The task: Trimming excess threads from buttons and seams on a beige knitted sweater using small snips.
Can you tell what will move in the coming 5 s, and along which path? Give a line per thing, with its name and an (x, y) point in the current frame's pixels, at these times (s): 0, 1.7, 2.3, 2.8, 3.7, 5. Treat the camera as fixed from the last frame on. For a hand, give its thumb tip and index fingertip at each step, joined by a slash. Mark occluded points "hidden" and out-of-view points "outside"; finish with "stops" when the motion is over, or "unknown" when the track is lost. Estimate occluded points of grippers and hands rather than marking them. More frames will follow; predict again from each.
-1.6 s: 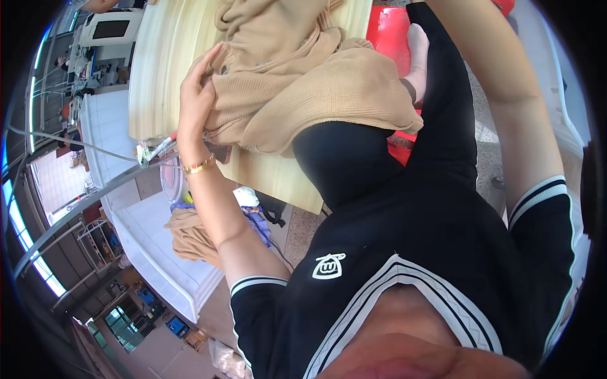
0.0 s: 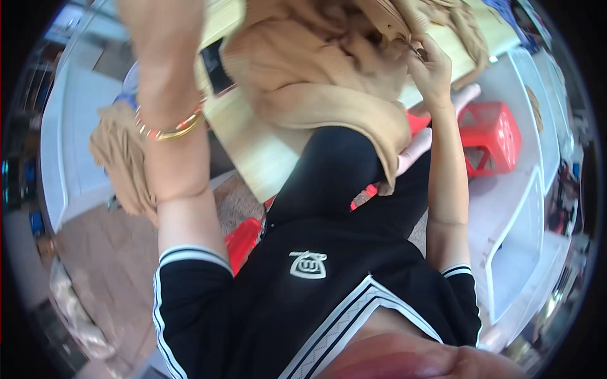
beige knitted button-up sweater: (327, 71) (324, 104) (322, 97) (325, 95) (317, 99) (348, 128)
small metal thread snips: (414, 50) (363, 100) (354, 105) (353, 108) (367, 116) (381, 169)
right hand: (407, 48)/(406, 33) (355, 112)/(359, 82) (351, 122)/(348, 88) (347, 127)/(344, 86) (355, 131)/(357, 95) (376, 168)/(377, 149)

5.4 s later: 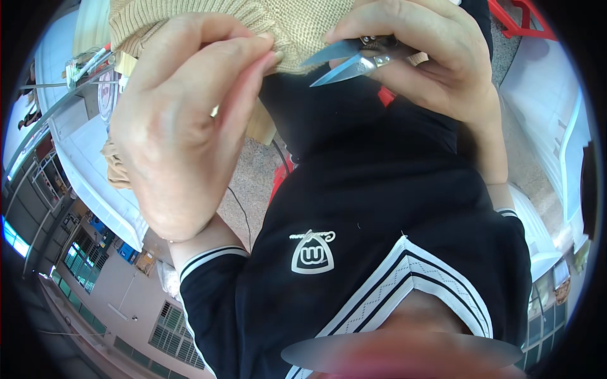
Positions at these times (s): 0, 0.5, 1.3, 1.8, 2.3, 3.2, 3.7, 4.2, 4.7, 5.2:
beige knitted button-up sweater: (270, 24) (231, 34) (191, 30) (191, 22) (314, 18) outside outside outside (345, 4) (334, 9)
small metal thread snips: (368, 55) hidden hidden hidden hidden (417, 20) (423, 10) (419, 36) (414, 59) (394, 65)
left hand: (249, 62)/(254, 45) (226, 49)/(216, 40) (206, 61)/(192, 55) (214, 72)/(211, 70) (142, 158)/(176, 98) (325, 44)/(340, 16) outside (358, 39)/(371, 26) (342, 72)/(361, 57) (335, 62)/(344, 45)

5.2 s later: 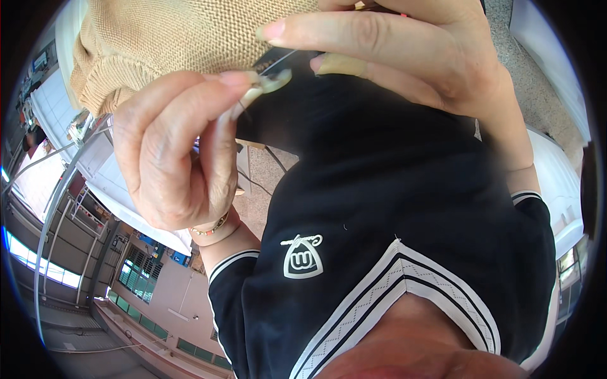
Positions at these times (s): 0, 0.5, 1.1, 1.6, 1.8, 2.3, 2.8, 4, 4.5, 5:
beige knitted button-up sweater: (190, 40) (193, 13) (207, 36) (197, 78) (197, 78) (179, 75) (168, 84) (168, 75) (186, 82) (191, 68)
small metal thread snips: (296, 59) (305, 16) outside (340, 25) (334, 23) (281, 76) (220, 112) (283, 55) (234, 27) (256, 29)
left hand: (236, 82)/(223, 69) (259, 71)/(195, 37) (173, 137)/(165, 132) (169, 119)/(153, 107) (201, 128)/(136, 117) (217, 110)/(196, 100) (205, 118)/(186, 124) (209, 118)/(194, 105) (185, 82)/(196, 59) (211, 96)/(209, 86)
right hand: (337, 47)/(315, 17) (355, 14)/outside outside (334, 59)/outside (329, 60)/outside (300, 99)/(229, 46) (250, 90)/(178, 76) (279, 67)/(244, 57) (215, 79)/(187, 61) (239, 81)/(201, 61)

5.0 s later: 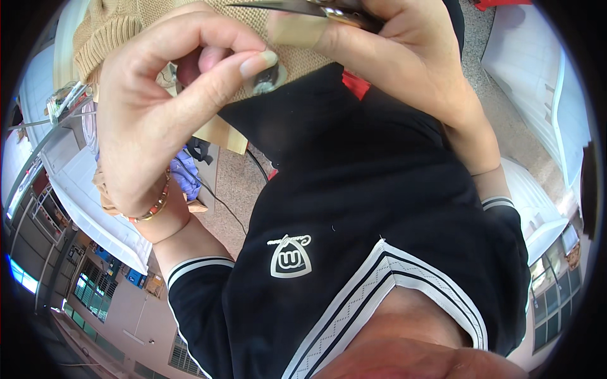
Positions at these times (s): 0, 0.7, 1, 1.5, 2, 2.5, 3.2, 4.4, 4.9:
beige knitted button-up sweater: (232, 33) (222, 32) (219, 30) (231, 21) (263, 24) (239, 43) (216, 50) (207, 43) (212, 44)
small metal thread snips: (322, 10) (323, 56) (320, 57) (293, 77) (334, 36) (368, 8) (314, 9) (227, 16) (217, 24)
left hand: (241, 65)/(241, 56) (224, 69)/(220, 56) (224, 63)/(220, 49) (225, 47)/(222, 36) (182, 96)/(165, 78) (174, 83)/(165, 66) (184, 72)/(176, 44) (188, 67)/(166, 41) (186, 67)/(167, 42)
right hand: (288, 49)/(265, 20) (324, 79)/(284, 22) (323, 77)/(282, 16) (331, 64)/(314, 17) (407, 23)/outside (355, 30)/outside (321, 38)/outside (264, 10)/outside (265, 11)/(201, 1)

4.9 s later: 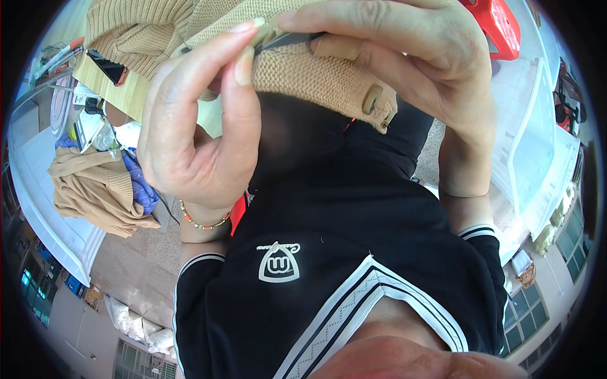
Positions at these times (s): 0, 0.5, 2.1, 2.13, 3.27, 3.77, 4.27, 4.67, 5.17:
beige knitted button-up sweater: (266, 52) (275, 42) (301, 26) (298, 26) (289, 39) (283, 35) (279, 37) (281, 40) (286, 40)
small metal thread snips: (305, 38) (421, 39) (375, 26) (366, 26) (390, 29) (338, 26) (334, 25) (342, 26) (346, 24)
left hand: (232, 65)/(227, 27) (168, 47)/(167, 26) (269, 13)/outside (266, 12)/outside (266, 37)/(271, 14) (258, 31)/(264, 13) stops
right hand: (353, 50)/(307, 6) (390, 63)/(396, 1) (374, 55)/outside (371, 54)/outside (370, 44)/outside (372, 42)/(346, 8) (349, 36)/outside (361, 35)/outside (369, 28)/outside

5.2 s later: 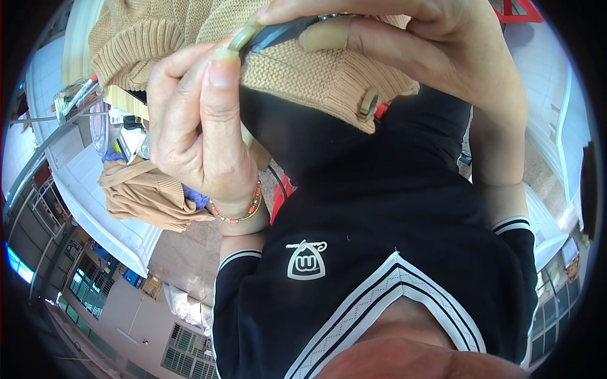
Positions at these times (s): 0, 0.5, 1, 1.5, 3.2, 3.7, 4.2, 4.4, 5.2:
beige knitted button-up sweater: (261, 55) (258, 56) (271, 54) (282, 19) hidden (224, 47) (223, 48) (222, 48) (228, 64)
small metal thread snips: (302, 26) (302, 27) (381, 20) outside hidden (282, 33) (278, 38) (274, 39) (274, 43)
left hand: (226, 53)/(229, 33) (223, 58)/(228, 37) (177, 68)/(178, 52) (268, 72)/(253, 33) unknown
right hand: (333, 19)/outside (349, 20)/outside (374, 44)/outside (376, 16)/outside unknown

